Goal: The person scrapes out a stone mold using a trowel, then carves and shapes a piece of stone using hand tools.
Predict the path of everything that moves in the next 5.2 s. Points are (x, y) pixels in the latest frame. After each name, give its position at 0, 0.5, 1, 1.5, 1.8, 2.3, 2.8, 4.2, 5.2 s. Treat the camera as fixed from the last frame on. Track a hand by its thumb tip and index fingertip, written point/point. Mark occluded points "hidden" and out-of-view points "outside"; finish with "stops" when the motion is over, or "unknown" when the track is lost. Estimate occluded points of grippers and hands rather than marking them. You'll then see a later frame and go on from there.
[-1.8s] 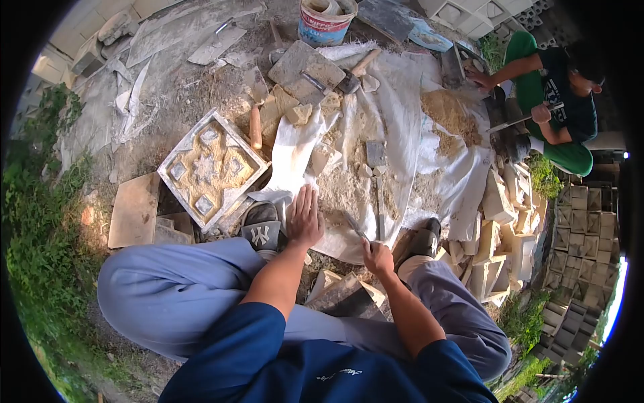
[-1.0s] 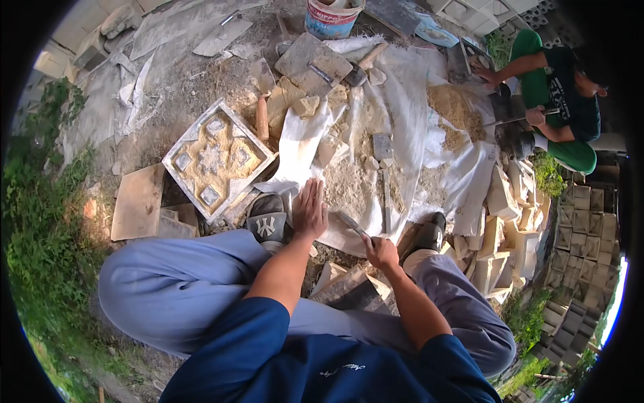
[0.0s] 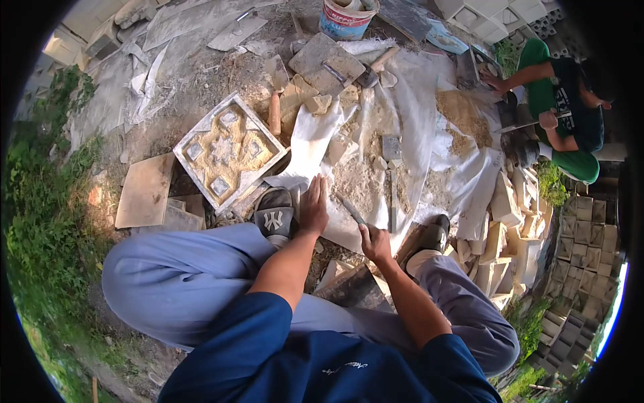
small green-handled scraper: (355, 215) (352, 207) (348, 207) (362, 196) (358, 199) (357, 202) (361, 198) (363, 192) (353, 208)
right hand: (360, 225)/(367, 236) (353, 217)/(360, 229) (354, 213)/(360, 227) (365, 206)/(368, 222) (363, 210)/(367, 225) (361, 213)/(364, 227) (364, 208)/(367, 223) (363, 201)/(364, 216) (357, 219)/(363, 231)

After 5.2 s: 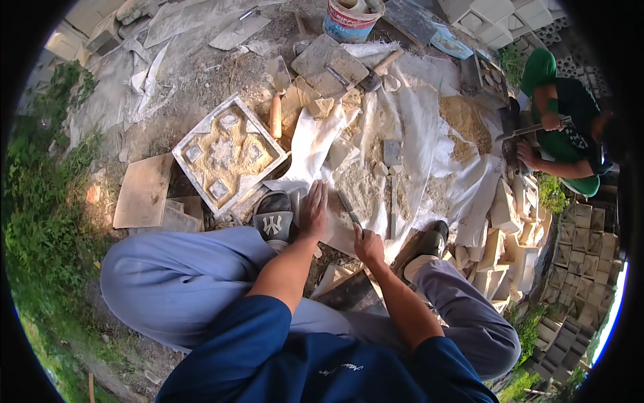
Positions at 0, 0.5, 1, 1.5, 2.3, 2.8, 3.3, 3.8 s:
small green-handled scraper: (352, 214) (351, 211) (350, 210) (348, 212) (362, 209) (373, 206) (408, 206) (407, 203)
left hand: (321, 203)/(325, 183) (319, 204)/(324, 184) (321, 203)/(323, 183) (318, 203)/(320, 183) (317, 208)/(320, 184) (339, 200)/(341, 188) (391, 210)/(401, 192) (403, 207)/(403, 198)
right hand: (356, 225)/(362, 237) (356, 223)/(362, 239) (354, 223)/(359, 237) (351, 226)/(356, 238) (369, 219)/(373, 238) (390, 211)/(382, 223) (432, 208)/(427, 211) (431, 194)/(420, 203)

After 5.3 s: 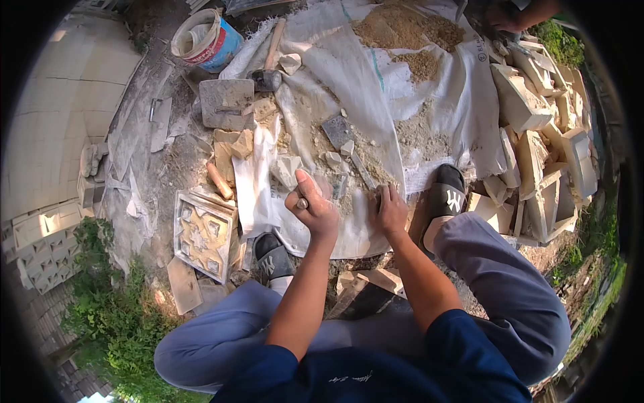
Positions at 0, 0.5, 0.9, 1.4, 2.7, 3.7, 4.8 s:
small green-handled scraper: (305, 203) (329, 190) (315, 192) (304, 207) (298, 198) (284, 169) (298, 173)
left hand: (299, 171)/(320, 199) (327, 164)/(333, 192) (310, 165)/(321, 194) (298, 176)/(317, 204) (291, 174)/(307, 198) (279, 144)/(296, 166) (261, 155)/(272, 163)

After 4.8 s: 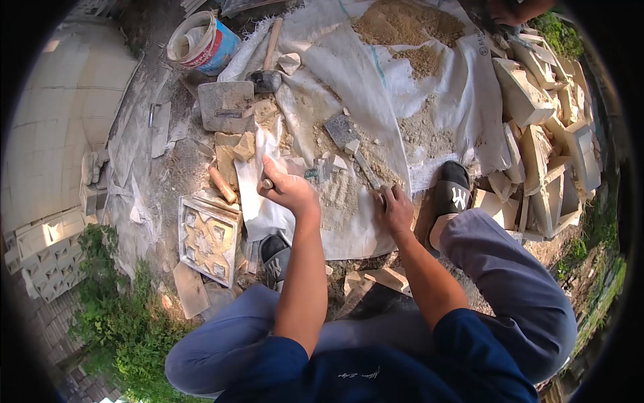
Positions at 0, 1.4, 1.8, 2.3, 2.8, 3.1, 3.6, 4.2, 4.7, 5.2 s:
small green-handled scraper: (302, 176) (302, 204) (302, 213) (298, 214) (299, 209) stops
long flat-bladed metal chisel: (357, 156) (357, 163) (353, 167) (350, 195) (362, 174) (356, 187) (357, 185) (356, 163) (350, 159) (341, 164)
left hand: (264, 159)/(275, 167) (283, 195)/(305, 204) (292, 212)/(301, 205) (287, 201)/(305, 209) (283, 194)/(304, 210) (293, 192)/(311, 205) stops
right hand: (379, 197)/(383, 190) (366, 194)/(375, 194) (363, 196)/(374, 196) (365, 222)/(374, 228) (378, 206)/(384, 209) (373, 214)/(381, 214) (372, 213)/(379, 213) (371, 201)/(376, 200) (366, 201)/(372, 200) (360, 201)/(367, 202)

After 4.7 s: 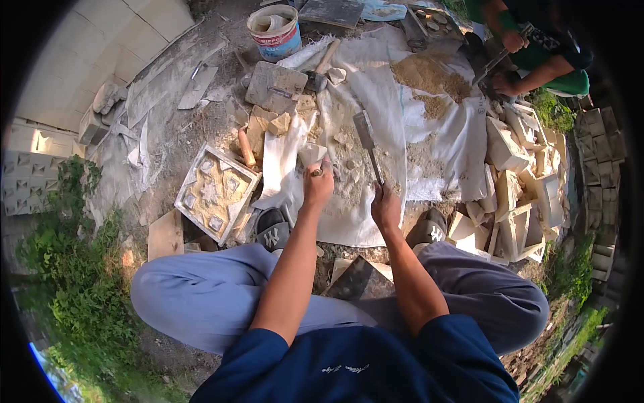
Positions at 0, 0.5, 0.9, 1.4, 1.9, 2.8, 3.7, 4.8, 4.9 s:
long flat-bladed metal chisel: (371, 153) (365, 154) (367, 163) (373, 162) (376, 159) (374, 186) (387, 161) (382, 187) (381, 182)
right hand: (376, 187)/(379, 190) (372, 185)/(376, 189) (374, 192)/(378, 196) (377, 195)/(381, 198) (379, 191)/(383, 192) (379, 203)/(383, 214) (386, 186)/(392, 196) (387, 199)/(390, 215) (388, 196)/(390, 216)

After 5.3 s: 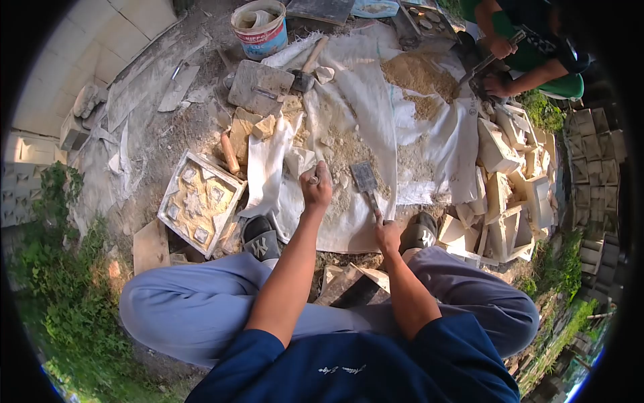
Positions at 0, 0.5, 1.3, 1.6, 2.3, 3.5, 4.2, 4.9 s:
small green-handled scraper: (321, 178) (323, 180) (322, 182) (315, 185) (298, 197) (301, 195) (299, 193) (303, 190)
long flat-bladed metal chisel: (370, 196) (369, 198) (368, 183) (359, 185) (357, 185) (348, 178) (347, 170) (343, 185)
left hand: (321, 163)/(326, 176) (324, 162)/(327, 177) (322, 165)/(325, 181) (313, 167)/(321, 185) (296, 180)/(304, 195) stops
right hand: (377, 211)/(380, 227) (376, 211)/(379, 227) (373, 200)/(375, 219) (369, 203)/(372, 221) (362, 202)/(366, 220) (357, 202)/(362, 217) (354, 198)/(356, 212) (356, 204)/(360, 222)

